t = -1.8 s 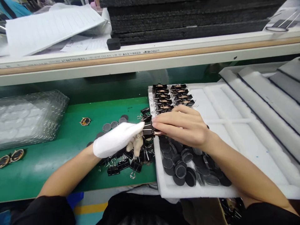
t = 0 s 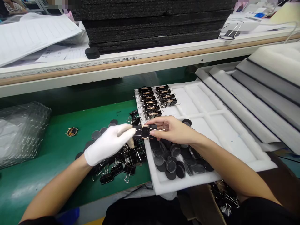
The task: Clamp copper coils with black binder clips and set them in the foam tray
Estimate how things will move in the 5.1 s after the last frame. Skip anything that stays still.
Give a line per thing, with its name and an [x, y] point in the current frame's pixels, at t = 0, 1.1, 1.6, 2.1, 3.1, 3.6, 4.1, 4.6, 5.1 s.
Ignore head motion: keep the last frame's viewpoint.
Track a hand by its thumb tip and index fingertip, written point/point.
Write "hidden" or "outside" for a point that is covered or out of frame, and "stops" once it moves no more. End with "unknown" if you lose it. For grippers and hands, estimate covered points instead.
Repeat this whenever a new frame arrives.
copper coil clamped with binder clips: [145, 132] [170, 105] [170, 108] stops
copper coil ring: [72, 132] [72, 132] [72, 132] [69, 134] [68, 137] [79, 130] [80, 131] [94, 171] [111, 182]
black round disc: hidden hidden hidden [182, 132] outside [102, 208] [104, 196] [105, 182] [116, 171]
left hand: [137, 129]/[134, 141] [120, 125]/[125, 121] [77, 137]/[67, 125] [83, 134]/[74, 130] [67, 128]/[72, 131] [75, 125]/[78, 132] [77, 125]/[78, 131] [87, 153]/[91, 165] [118, 172]/[121, 170]
right hand: [149, 133]/[143, 126] [172, 108]/[171, 104] unknown

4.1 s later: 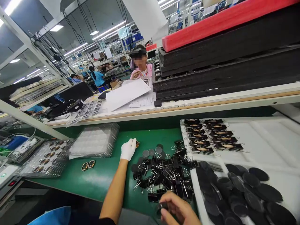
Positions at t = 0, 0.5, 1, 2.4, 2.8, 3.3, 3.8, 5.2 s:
copper coil ring: [137, 144] [157, 178] [168, 193] [174, 159] [173, 166] [171, 153] [173, 152] [163, 156]
black round disc: [158, 204] [163, 192] [169, 188] [174, 157] [173, 164] [171, 152] [173, 151] hidden
black binder clip: hidden hidden hidden hidden [181, 160] [182, 156] [180, 155] [175, 156]
left hand: [134, 138]/[134, 143] [150, 164]/[150, 174] [171, 190]/[171, 190] [178, 164]/[179, 164] [179, 170]/[179, 171] [175, 155]/[176, 154] [178, 154]/[174, 153] [172, 162]/[160, 161]

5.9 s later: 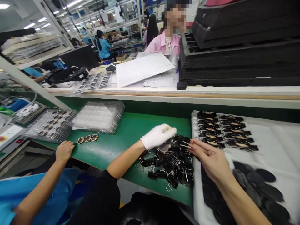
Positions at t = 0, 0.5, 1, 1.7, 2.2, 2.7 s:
copper coil ring: [172, 136] [178, 132] [179, 134] [187, 138] [249, 154] [256, 148]
black round disc: hidden [178, 132] [179, 133] [187, 138] [249, 154] [256, 147]
black binder clip: [180, 141] [187, 138] [185, 138] [192, 143] [270, 162] [268, 153]
black binder clip: hidden [172, 130] [175, 132] [185, 137] [231, 149] [243, 145]
left hand: [178, 131]/[173, 134] [173, 118]/[168, 123] [178, 125]/[167, 126] [190, 128]/[174, 127] [238, 146]/[227, 143] [247, 150]/[248, 142]
right hand: [191, 143]/[189, 139] [196, 140]/[191, 139] [194, 141]/[188, 139] [204, 148]/[195, 141] [286, 172]/[278, 156] [277, 157]/[269, 148]

